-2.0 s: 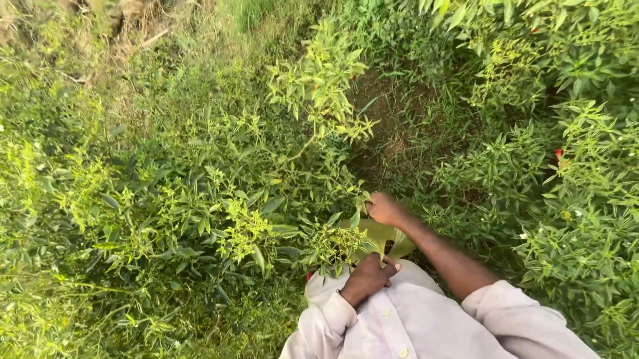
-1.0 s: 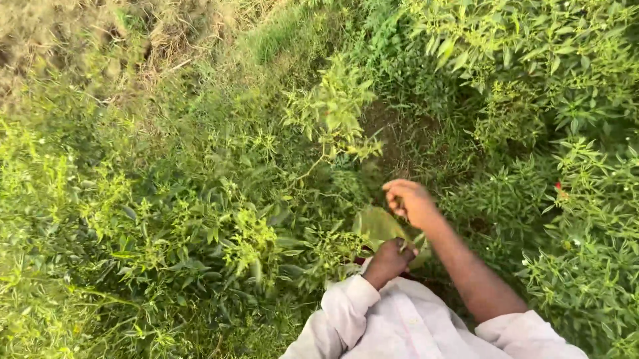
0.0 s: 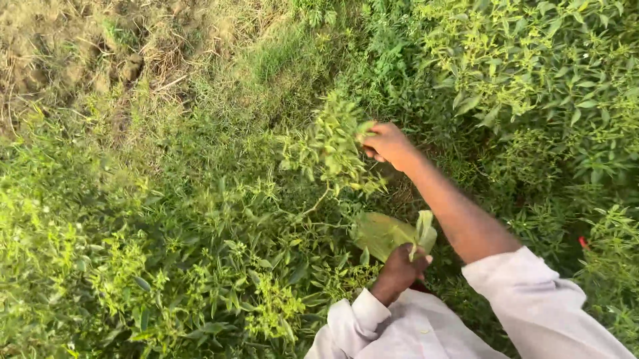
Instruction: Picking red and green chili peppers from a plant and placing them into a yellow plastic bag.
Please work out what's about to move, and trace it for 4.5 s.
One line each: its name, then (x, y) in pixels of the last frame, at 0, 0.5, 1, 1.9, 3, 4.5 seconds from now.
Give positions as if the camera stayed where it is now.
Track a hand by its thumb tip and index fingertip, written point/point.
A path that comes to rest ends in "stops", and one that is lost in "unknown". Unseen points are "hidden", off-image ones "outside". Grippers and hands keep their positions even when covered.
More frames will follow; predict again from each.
yellow plastic bag: (389, 234) (383, 224) (405, 210) (385, 213) (369, 213) (370, 212)
leafy chili plant branch: (334, 148) (339, 164) (346, 178) (358, 185) (331, 168) (327, 162)
handful of green chili peppers: hidden hidden (406, 174) (428, 191) (412, 191) hidden
left hand: (432, 259)/(426, 255) (417, 229)/(412, 225) (383, 221)/(386, 219) (342, 211)/(347, 206) (336, 204)/(345, 202) (331, 199)/(339, 192)
right hand: (361, 139)/(359, 137) (378, 149)/(376, 149) (394, 166)/(397, 165) (414, 183)/(420, 183) (396, 184)/(385, 182) (384, 215)/(380, 214)

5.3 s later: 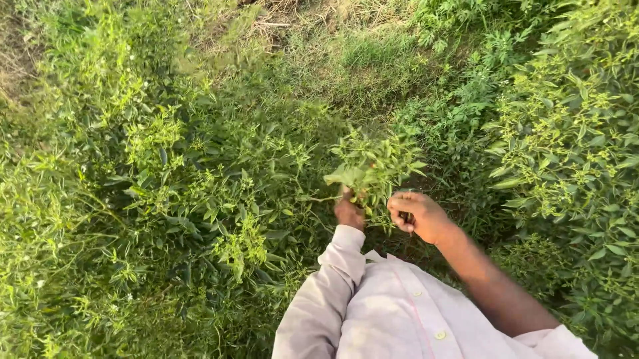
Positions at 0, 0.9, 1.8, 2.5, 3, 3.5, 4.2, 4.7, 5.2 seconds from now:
yellow plastic bag: (347, 182) (343, 184) (348, 180) (356, 211) (348, 212) (353, 202) (359, 190) (355, 195) (352, 199)
leafy chili plant branch: (375, 168) (385, 169) (385, 169) (350, 180) (334, 190) (345, 190) (358, 197) (372, 203) (383, 198)
handful of green chili peppers: (407, 216) hidden (372, 176) (433, 191) (370, 189) (443, 199) (394, 180) (450, 169) (424, 204)
left hand: (346, 188)/(352, 188) (353, 194)/(358, 194) (355, 188)/(358, 188) (327, 199)/(339, 190) (314, 202)/(328, 194) (325, 205)/(340, 198) (334, 216)/(347, 207) (341, 216)/(352, 211) (354, 213)/(355, 211)
right hand: (395, 200)/(392, 206) (356, 190)/(365, 183) (371, 163)/(366, 168) (419, 179)/(413, 176) (361, 198)/(358, 187) (441, 184)/(435, 196) (377, 185)/(378, 190) (458, 169)/(446, 170) (408, 188)/(403, 192)

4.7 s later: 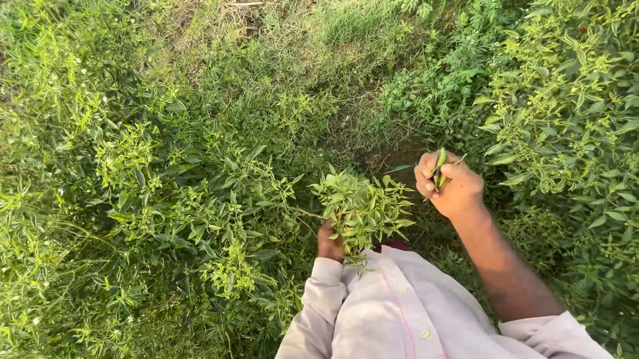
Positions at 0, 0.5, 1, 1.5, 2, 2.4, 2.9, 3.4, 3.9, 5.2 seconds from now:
yellow plastic bag: (346, 192) (343, 196) (346, 198) (344, 191) (354, 203) (364, 214) (364, 220) (337, 221) (337, 226) (322, 206)
leafy chili plant branch: (361, 207) (374, 198) (375, 200) (368, 172) (360, 164) stops
handful of green chili peppers: (439, 170) (416, 204) (428, 201) (442, 198) (389, 225) hidden hidden hidden hidden hidden
left hand: (333, 215)/(343, 209) (346, 210)/(348, 207) (352, 209)/(351, 208) (344, 195)/(350, 193) (334, 205)/(350, 201) (356, 229)/(369, 230) (362, 230)/(368, 232) (353, 230)/(358, 227) (342, 228)/(346, 224) (333, 218)/(334, 213)
right hand: (448, 169)/(434, 171) (398, 188)/(393, 192) (393, 200)/(399, 198) (425, 185)/(419, 193) (383, 209)/(377, 215) (357, 219)/(352, 228) (382, 241)/(385, 242) (286, 208)/(273, 207) (294, 204)/(299, 204) (260, 150)/(256, 152)

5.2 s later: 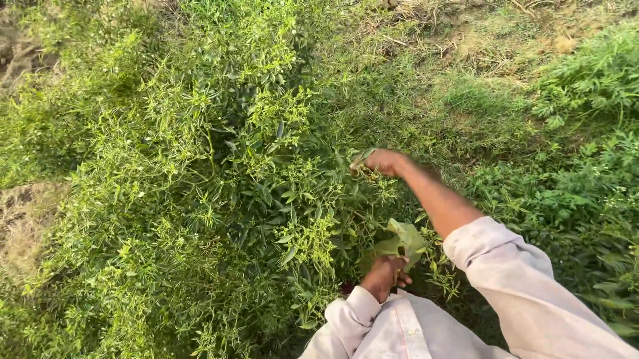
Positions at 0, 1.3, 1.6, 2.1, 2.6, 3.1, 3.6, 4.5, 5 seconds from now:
yellow plastic bag: (397, 244) (402, 264) (463, 275) (501, 296) (470, 286) (490, 290) (487, 323) (481, 300) (496, 306)
leafy chili plant branch: (470, 230) (470, 230) (470, 230) (470, 230) (470, 230) (470, 230) (424, 171) (477, 226) (477, 226)
left hand: (404, 261)/(404, 258) (431, 277)/(435, 277) (460, 289)/(464, 291) (522, 327)/(521, 330) (499, 326)/(494, 318) (441, 274)/(446, 262) (413, 215)/(416, 216) (369, 185)/(375, 185) (308, 174)/(308, 174)
right hand: (362, 166)/(357, 166) (552, 254)/(541, 254) (490, 303)/(483, 297) (473, 301)/(463, 306) (515, 308)/(506, 303) (525, 315)/(523, 318) (531, 326)/(530, 331) (511, 306)/(506, 304) (507, 316)/(507, 322)

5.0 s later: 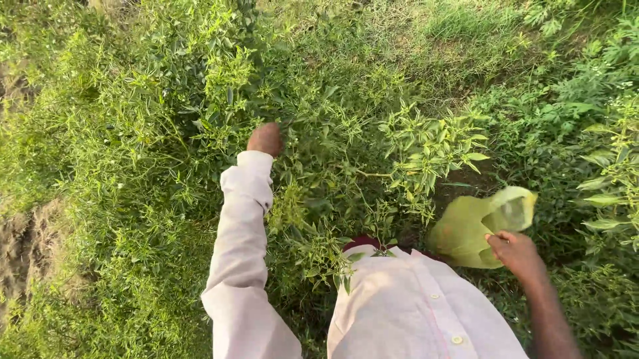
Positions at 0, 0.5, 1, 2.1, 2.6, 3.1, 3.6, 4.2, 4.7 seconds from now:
yellow plastic bag: (477, 229) (460, 223) (460, 222) (468, 227) (466, 241) (477, 234) (476, 250) (482, 249) (479, 257)
leafy chili plant branch: (433, 154) (433, 154) (433, 154) (433, 154) (433, 154) (433, 154) (290, 97) (161, 210) (164, 209)
left hand: (274, 138)/(274, 138) (282, 155)/(269, 152) (279, 149)/(276, 149) (471, 237)/(480, 235) (450, 223)/(459, 217) (420, 202)/(409, 211) (333, 162)/(325, 165) (270, 195)/(266, 188) (272, 196)/(273, 187)
right hand: (487, 236)/(490, 242) (476, 233)/(479, 239) (473, 232)/(477, 237) (470, 274)/(476, 279) (480, 266)/(480, 265) (483, 254)/(486, 252) (497, 276)/(498, 274) (501, 276)/(505, 271) (501, 280)/(499, 274)

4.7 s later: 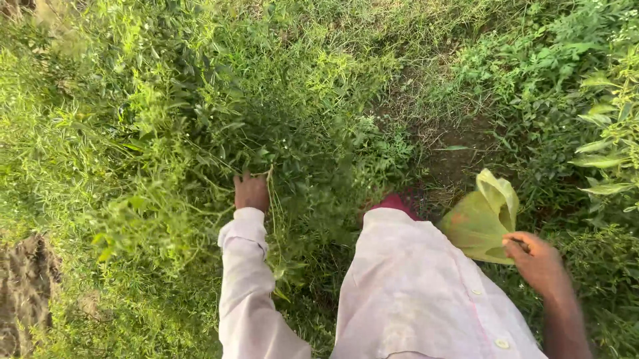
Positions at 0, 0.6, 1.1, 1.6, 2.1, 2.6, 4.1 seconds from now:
yellow plastic bag: (481, 221) (456, 176) (293, 96) (287, 114) (271, 110) stops
leafy chili plant branch: (148, 221) (110, 168) (93, 143) (86, 125) (101, 121) (103, 121) (122, 126)
left hand: (261, 188)/(260, 178) (271, 169)/(264, 150) (264, 141)/(243, 104) (244, 120)/(242, 102) (234, 105)/(234, 100) (241, 113)/(239, 102) (236, 100)/(235, 99)
right hand: (505, 243)/(503, 236) (462, 194)/(452, 189) (265, 129)/(259, 130) (235, 135)/(235, 138) (285, 164)/(283, 162) (315, 179)/(317, 179) (327, 231)/(328, 234)

